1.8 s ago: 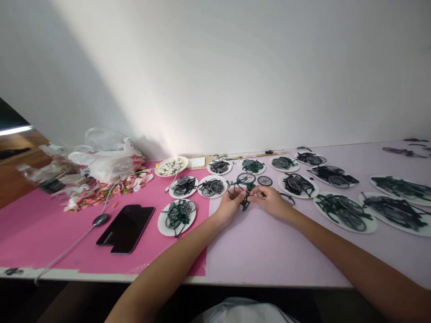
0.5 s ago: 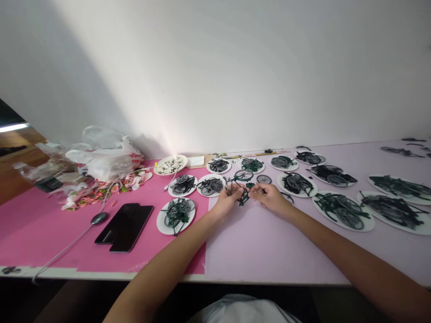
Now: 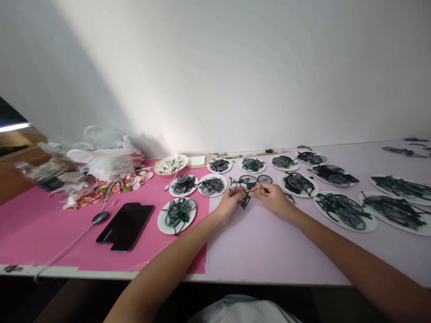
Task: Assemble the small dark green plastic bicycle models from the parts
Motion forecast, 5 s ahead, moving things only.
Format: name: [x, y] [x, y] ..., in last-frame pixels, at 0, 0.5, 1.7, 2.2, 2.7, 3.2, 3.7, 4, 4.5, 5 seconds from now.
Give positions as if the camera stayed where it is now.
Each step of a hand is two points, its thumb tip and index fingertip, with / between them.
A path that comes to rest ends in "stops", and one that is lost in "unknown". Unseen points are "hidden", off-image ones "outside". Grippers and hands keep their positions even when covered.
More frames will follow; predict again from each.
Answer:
small dark screwdriver: [263, 188] [262, 190] [263, 188] [263, 188] [262, 191] [264, 196] [262, 197] [263, 187] [260, 191] [261, 190]
left hand: [248, 194]/[246, 193] [246, 195]/[242, 188] [256, 202]/[255, 197] [256, 202]/[254, 194] [255, 200]/[253, 192] [253, 198]/[251, 191] [251, 195]/[247, 187] [252, 194]/[248, 188] [254, 196]/[253, 191] [255, 198]/[252, 191]
right hand: [249, 194]/[252, 193] [248, 196]/[249, 193] [251, 191]/[253, 192] [251, 191]/[252, 192] [256, 183]/[255, 190] [257, 200]/[254, 200] [255, 200]/[254, 201] [256, 191]/[256, 192] [251, 194]/[250, 194] [250, 194]/[252, 194]

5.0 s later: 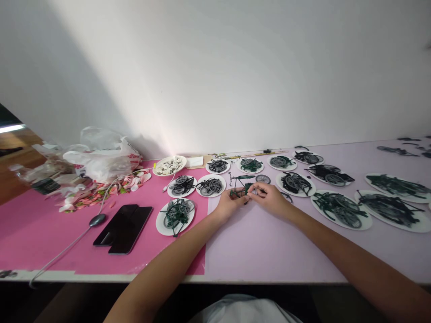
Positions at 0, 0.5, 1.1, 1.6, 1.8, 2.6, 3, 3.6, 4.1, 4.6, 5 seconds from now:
left hand: [253, 198]/[250, 191] [253, 198]/[250, 190] [253, 198]/[250, 192] [253, 198]/[250, 191] [253, 199]/[250, 191] [253, 199]/[248, 191] [253, 200]/[248, 191] [252, 197]/[247, 191] [251, 197]/[246, 191] [246, 193]/[241, 188] [246, 193]/[241, 188]
right hand: [249, 194]/[250, 194] [249, 193]/[252, 193] [248, 193]/[251, 193] [248, 193]/[251, 190] [248, 192]/[251, 191] [248, 193]/[252, 192] [248, 194]/[252, 193] [248, 193]/[253, 192] [248, 194]/[254, 189] [255, 184]/[258, 187] [250, 191]/[250, 193]

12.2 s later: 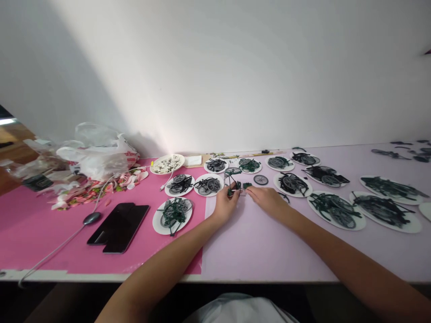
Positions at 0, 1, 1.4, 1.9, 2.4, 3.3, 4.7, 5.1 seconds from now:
partly assembled dark green bicycle model: [234, 183] [236, 180] [234, 181] [237, 184] [237, 186] [238, 187] [246, 188] [247, 188]
left hand: [240, 190]/[237, 183] [237, 190]/[239, 189] [240, 194]/[241, 182] [239, 197]/[242, 187] [239, 198]/[242, 189] [242, 201]/[243, 191] [247, 197]/[244, 195] [248, 198]/[246, 192]
right hand: [247, 192]/[248, 196] [247, 190]/[247, 189] [250, 189]/[253, 190] [251, 189]/[255, 190] [251, 189]/[255, 192] [250, 189]/[258, 197] [247, 191]/[254, 185] [247, 192]/[257, 187]

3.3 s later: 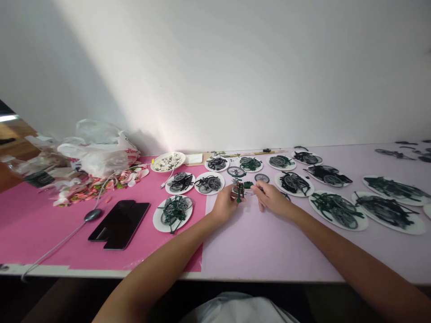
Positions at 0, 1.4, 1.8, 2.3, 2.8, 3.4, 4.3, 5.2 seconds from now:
partly assembled dark green bicycle model: [238, 186] [247, 187] [248, 186] [248, 187] stops
right hand: [251, 188]/[259, 196] [248, 190]/[255, 184] [248, 191]/[258, 185] [246, 193]/[255, 184] stops

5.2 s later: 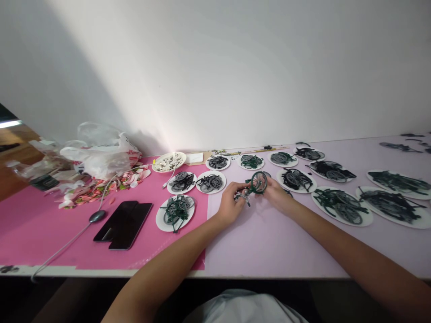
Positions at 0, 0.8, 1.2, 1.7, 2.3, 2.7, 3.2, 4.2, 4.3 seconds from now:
partly assembled dark green bicycle model: [251, 188] [251, 189] [251, 188] [244, 182] stops
left hand: [244, 195]/[250, 186] [244, 198]/[251, 188] [248, 193]/[249, 188] [245, 187]/[245, 186] [248, 192]/[245, 189] [246, 190]/[243, 187] [242, 187]/[242, 189] stops
right hand: [254, 183]/[255, 182] [249, 192]/[253, 187] [249, 189]/[253, 187] [249, 188]/[261, 187] stops

